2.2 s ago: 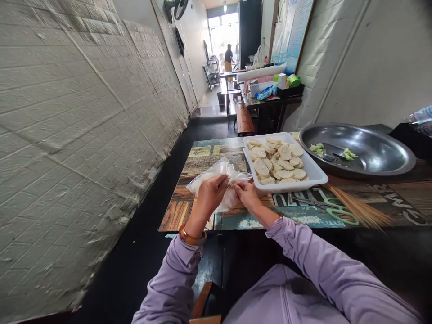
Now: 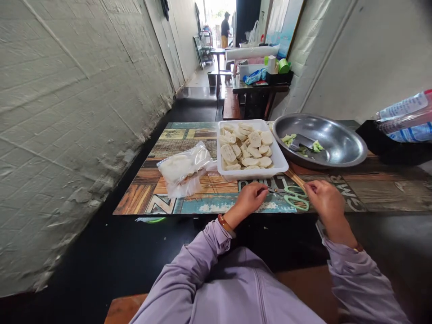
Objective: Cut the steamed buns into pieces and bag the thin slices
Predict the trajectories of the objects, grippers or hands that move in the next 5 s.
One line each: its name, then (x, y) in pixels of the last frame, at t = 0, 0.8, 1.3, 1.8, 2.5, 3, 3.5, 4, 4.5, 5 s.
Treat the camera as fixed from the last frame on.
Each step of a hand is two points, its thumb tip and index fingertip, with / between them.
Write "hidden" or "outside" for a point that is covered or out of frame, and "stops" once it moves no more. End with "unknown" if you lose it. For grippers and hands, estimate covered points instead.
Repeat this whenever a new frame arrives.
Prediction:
thin bamboo skewer: hidden hidden hidden hidden (326, 215) (269, 195) (262, 194) (276, 235) (277, 242) (284, 241)
left hand: (267, 191)/(270, 192) (266, 192)/(268, 192) (268, 191)/(270, 190) (305, 210)/(305, 189) (305, 200)/(304, 189) (236, 182)/(240, 185) (232, 200)/(232, 205) (235, 194)/(237, 198) (225, 154)/(219, 152) (237, 159)/(235, 153)
right hand: (306, 186)/(306, 188) (311, 186)/(311, 190) (316, 187)/(316, 189) (322, 197)/(314, 194) (337, 236)/(331, 228) (299, 214)/(298, 212) (301, 181)/(291, 184) (275, 181)/(270, 180) (271, 194)/(264, 194) (277, 196)/(269, 196)

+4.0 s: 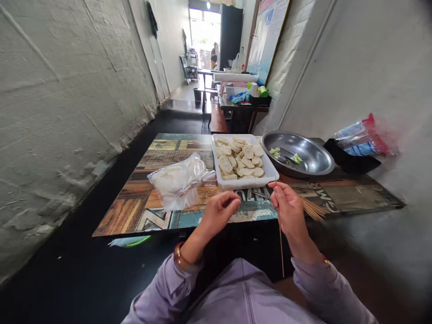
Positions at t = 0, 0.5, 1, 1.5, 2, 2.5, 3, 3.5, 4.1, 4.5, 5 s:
thin bamboo skewer: (280, 236) (281, 244) (286, 243) (282, 239) (274, 216) (260, 196) (258, 194) (267, 210) (283, 228) (285, 233) (286, 234)
oval steamed bun slice: hidden hidden (238, 165) (241, 166) (249, 160) (246, 156) (244, 157) (247, 166) (257, 172) (260, 177) (261, 179)
left hand: (240, 201)/(240, 205) (224, 165)/(217, 163) (235, 169)/(232, 164) (236, 168)/(237, 165) (250, 158)/(247, 155) (245, 153)/(243, 154) (245, 153)/(243, 156) (248, 162)/(243, 163) (259, 170)/(252, 169) (265, 178)/(257, 171) (264, 180)/(257, 174)
right hand: (275, 187)/(269, 187) (271, 200)/(263, 201) (276, 201)/(268, 202) (270, 201)/(262, 202) (263, 189)/(255, 185) (252, 178)/(246, 168) (250, 176)/(245, 168) (255, 184)/(247, 176) (265, 196)/(256, 183) (268, 198)/(259, 189) (267, 199)/(258, 192)

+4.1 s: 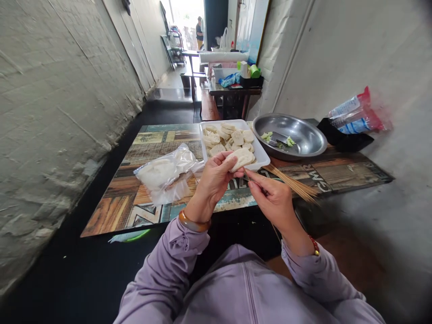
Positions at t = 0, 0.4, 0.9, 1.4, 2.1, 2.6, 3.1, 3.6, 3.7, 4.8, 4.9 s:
thin bamboo skewer: (268, 214) (271, 219) (272, 219) (274, 219) (274, 223) (273, 231) (273, 233) (272, 233) (272, 232) (268, 233) (267, 233)
oval steamed bun slice: (241, 159) (243, 164) (244, 166) (246, 170) (248, 179) (248, 190) stops
left hand: (242, 156)/(236, 156) (248, 164)/(240, 159) (247, 167)/(241, 162) (249, 169)/(243, 163) (249, 178)/(244, 167) (249, 190)/(249, 185) (249, 192)/(250, 188) (247, 192)/(248, 188) (247, 192)/(248, 188) (243, 190)/(247, 187) (242, 190)/(247, 186)
right hand: (251, 184)/(241, 171) (253, 185)/(244, 177) (253, 186)/(244, 180) (255, 190)/(246, 182) (251, 190)/(251, 196) (252, 203)/(249, 206) (253, 204)/(251, 208) (252, 203)/(251, 209) stops

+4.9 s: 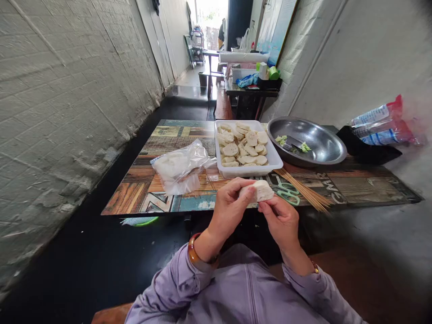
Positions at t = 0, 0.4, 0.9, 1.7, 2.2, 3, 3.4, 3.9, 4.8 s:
thin bamboo skewer: (276, 234) (272, 234) (267, 231) (268, 219) (269, 219) (264, 207) stops
oval steamed bun slice: (258, 191) (254, 190) (252, 189) (252, 181) (254, 181) (251, 170) stops
oval steamed bun slice: hidden hidden hidden (228, 139) (241, 143) (244, 146) (245, 146) stops
left hand: (255, 188)/(260, 185) (252, 186)/(255, 185) (252, 182)/(253, 183) (235, 151)/(230, 147) (245, 144)/(240, 146) (247, 143)/(241, 145) (247, 144)/(242, 145) (247, 144)/(239, 146) (250, 146)/(240, 147)
right hand: (260, 202)/(259, 210) (255, 201)/(252, 206) (254, 199)/(251, 207) (255, 190)/(252, 194) (257, 189)/(253, 195) (254, 180)/(248, 184) (254, 179)/(248, 182) stops

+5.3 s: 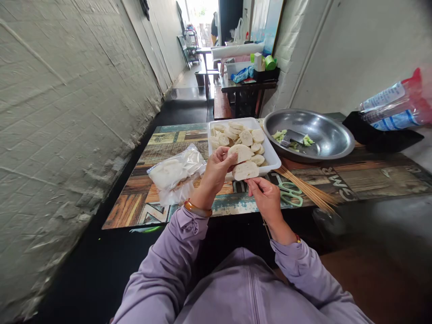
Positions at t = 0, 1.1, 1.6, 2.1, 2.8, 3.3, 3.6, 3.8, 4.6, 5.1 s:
thin bamboo skewer: (261, 211) (266, 239) (268, 243) (271, 243) (269, 245) (265, 243) (264, 238) (268, 225) (282, 219) (276, 221)
oval steamed bun slice: (246, 171) (250, 198) (254, 206) (258, 210) (256, 210) (248, 212) (246, 208) (257, 201) (272, 193) (263, 195)
oval steamed bun slice: (240, 154) (237, 183) (242, 191) (244, 200) (242, 199) (236, 199) (236, 195) (250, 185) (267, 179) (257, 181)
left hand: (241, 155)/(234, 154) (240, 180)/(240, 172) (245, 189)/(246, 180) (242, 196)/(250, 187) (242, 196)/(248, 187) (237, 191)/(242, 184) (234, 187)/(237, 181) (226, 172)/(230, 167) unknown
right hand: (249, 181)/(245, 185) (257, 216)/(251, 215) (258, 218)/(253, 222) (260, 220)/(259, 233) (258, 220)/(259, 233) (250, 221)/(253, 236) (250, 218)/(248, 226) (260, 210)/(258, 218) (276, 203)/(274, 213) (268, 204)/(266, 216)

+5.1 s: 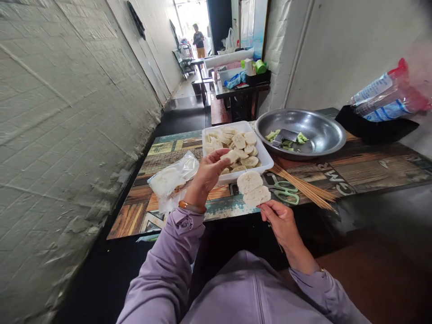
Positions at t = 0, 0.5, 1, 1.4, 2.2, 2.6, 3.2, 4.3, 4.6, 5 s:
thin bamboo skewer: (270, 221) (261, 225) (261, 223) (257, 227) (255, 226) (255, 226) (254, 225) (258, 228) stops
oval steamed bun slice: (257, 196) (248, 201) (248, 199) (241, 203) (241, 203) (241, 202) (241, 202) (241, 206) stops
oval steamed bun slice: (250, 183) (240, 187) (240, 184) (232, 189) (232, 188) (233, 188) (233, 188) (233, 193) stops
small steamed bun slice: (231, 157) (227, 173) (218, 173) (221, 172) (220, 174) (220, 175) (224, 177) (219, 181) (220, 182) (221, 184)
left hand: (231, 160)/(229, 153) (225, 175)/(226, 167) (221, 173)/(219, 165) (220, 173)/(217, 163) (218, 173)/(217, 168) (219, 175)/(217, 170) (223, 179)/(221, 173) (221, 180)/(224, 177) (220, 181)/(226, 179) (223, 183)/(229, 182)
right hand: (261, 205)/(261, 217) (253, 211)/(253, 223) (252, 210)/(253, 220) (246, 213)/(246, 223) (246, 213)/(247, 222) (245, 212)/(245, 220) (245, 212)/(245, 220) (246, 214)/(247, 222) stops

